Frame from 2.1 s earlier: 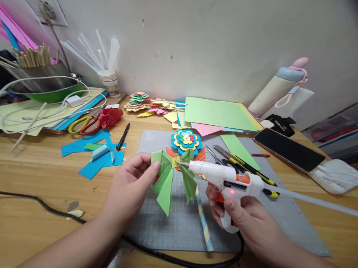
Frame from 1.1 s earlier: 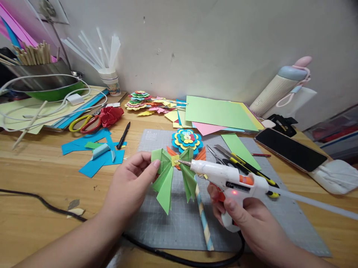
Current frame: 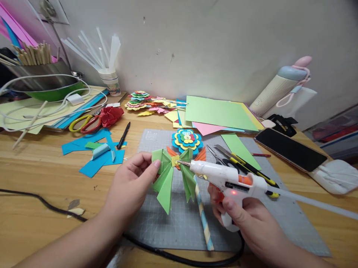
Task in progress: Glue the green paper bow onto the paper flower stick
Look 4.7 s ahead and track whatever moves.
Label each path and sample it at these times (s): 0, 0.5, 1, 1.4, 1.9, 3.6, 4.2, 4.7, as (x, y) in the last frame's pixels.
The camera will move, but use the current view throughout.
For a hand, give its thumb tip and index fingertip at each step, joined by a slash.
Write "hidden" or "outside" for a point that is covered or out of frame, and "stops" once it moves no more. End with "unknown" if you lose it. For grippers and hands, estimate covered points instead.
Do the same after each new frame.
green paper bow: (174, 169) (176, 171) (175, 170) (174, 169) (166, 161) hidden (116, 144) (156, 146)
white hot glue gun: (230, 185) (229, 184) (228, 184) (228, 186) (229, 185) (138, 150) stops
paper flower on striped stick: (191, 163) (191, 163) (191, 163) (191, 163) (191, 163) (191, 163) (221, 131) (202, 120)
left hand: (163, 161)/(161, 165) (166, 164)/(164, 168) (165, 162)/(163, 166) (164, 162)/(162, 165) (155, 155)/(152, 157) unknown
right hand: (221, 194)/(217, 211) (217, 191)/(224, 219) (220, 191)/(216, 207) (216, 195)/(220, 219) (216, 193)/(204, 184) (196, 188)/(215, 206) (214, 169)/(217, 172) (197, 178)/(196, 178)

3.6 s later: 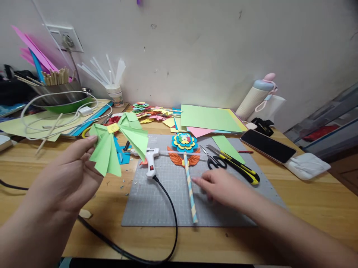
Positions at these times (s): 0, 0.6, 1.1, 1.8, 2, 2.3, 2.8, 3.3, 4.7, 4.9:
green paper bow: hidden (131, 142) (159, 142) (175, 171) (178, 182) (178, 210) (188, 169) (179, 156) (173, 153) (172, 153)
paper flower on striped stick: (186, 162) (209, 133) (193, 124) (200, 132) (191, 136) (182, 145) (192, 135) (172, 144) (172, 141) (172, 141)
right hand: (191, 177)/(205, 189) (203, 160)/(206, 163) (188, 162)/(188, 165) (196, 154)/(195, 158) (194, 158)/(191, 164) (188, 167)/(186, 174) (188, 162)/(188, 168) (177, 178)/(178, 185) (178, 184)/(177, 186) (178, 184)/(177, 186)

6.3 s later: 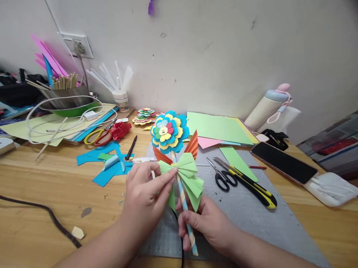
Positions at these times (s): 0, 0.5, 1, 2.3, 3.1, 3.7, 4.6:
green paper bow: (178, 171) (178, 171) (179, 170) (176, 170) (166, 161) (168, 160) (169, 158)
paper flower on striped stick: (173, 156) (175, 156) (175, 155) (171, 152) (161, 147) (163, 146) (164, 145)
left hand: (167, 178)/(178, 169) (168, 179)/(178, 170) (173, 184)/(179, 169) (160, 160)/(170, 158) (153, 153)/(161, 151) (156, 168)/(165, 157) (161, 172)/(168, 156)
right hand: (182, 213)/(179, 210) (183, 211)/(178, 210) (182, 207)/(178, 209) (184, 206)/(177, 208) (181, 197)/(173, 197) (179, 201)/(170, 201) (180, 201)/(171, 205)

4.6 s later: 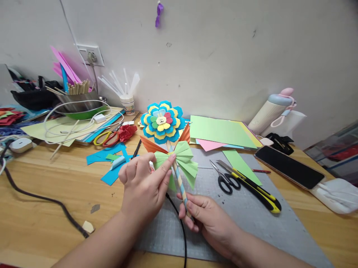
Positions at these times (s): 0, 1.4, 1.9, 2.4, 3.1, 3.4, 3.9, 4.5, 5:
green paper bow: (174, 159) (173, 159) (174, 159) (173, 159) (176, 157) (174, 159) (182, 156) (182, 157) (182, 159)
paper flower on striped stick: (169, 147) (168, 147) (169, 147) (169, 146) (174, 145) (171, 146) (180, 143) stops
left hand: (166, 172)/(173, 157) (165, 171)/(172, 156) (166, 170)/(174, 156) (163, 168)/(173, 156) (158, 160)/(151, 155) (160, 160)/(156, 157) (172, 160)/(154, 145) (186, 152)/(172, 143) (185, 155)/(175, 149)
right hand: (183, 200)/(175, 204) (184, 200)/(179, 211) (184, 200)/(178, 211) (184, 200)/(178, 214) (185, 198)/(176, 198) (184, 197)/(175, 197) (186, 197)/(176, 195) (189, 197)/(182, 198) (186, 201)/(180, 207)

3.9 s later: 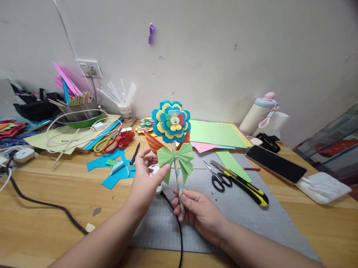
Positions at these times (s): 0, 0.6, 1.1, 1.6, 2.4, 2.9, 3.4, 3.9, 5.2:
left hand: (166, 162)/(151, 149) (178, 154)/(166, 146) (177, 156)/(169, 152) (177, 157)/(168, 151) (177, 156)/(168, 151) (179, 158)/(176, 156) (178, 158)/(176, 159) stops
right hand: (180, 194)/(172, 194) (182, 194)/(177, 196) (180, 198)/(176, 204) (179, 198)/(176, 207) (179, 200)/(176, 209) (180, 199)/(176, 203) (179, 200)/(175, 206) (178, 201)/(171, 200) (178, 200)/(172, 201)

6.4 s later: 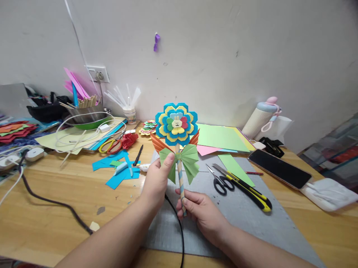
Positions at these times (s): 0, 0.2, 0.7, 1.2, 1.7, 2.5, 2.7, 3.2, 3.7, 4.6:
green paper bow: (178, 160) (177, 159) (177, 160) (177, 160) (183, 157) (182, 157) (183, 157) (185, 156) (186, 156) (175, 160)
paper flower on striped stick: (177, 149) (176, 149) (176, 150) (175, 150) (182, 147) (181, 147) (182, 147) (184, 146) (185, 146) (173, 150)
left hand: (175, 154)/(179, 157) (172, 151)/(178, 154) (179, 156)/(177, 157) (179, 156)/(177, 157) (173, 156)/(171, 154) (173, 154)/(170, 153) (171, 153)/(165, 150) (181, 168)/(186, 156) (182, 168)/(186, 155) (177, 155)/(174, 151)
right hand: (182, 198)/(174, 195) (182, 199)/(174, 194) (180, 200)/(176, 207) (181, 200)/(175, 204) (184, 193)/(177, 189) (183, 195)/(177, 189) (184, 194)/(177, 189) (185, 193)/(178, 188) (185, 194)/(179, 195) (179, 199)/(174, 194)

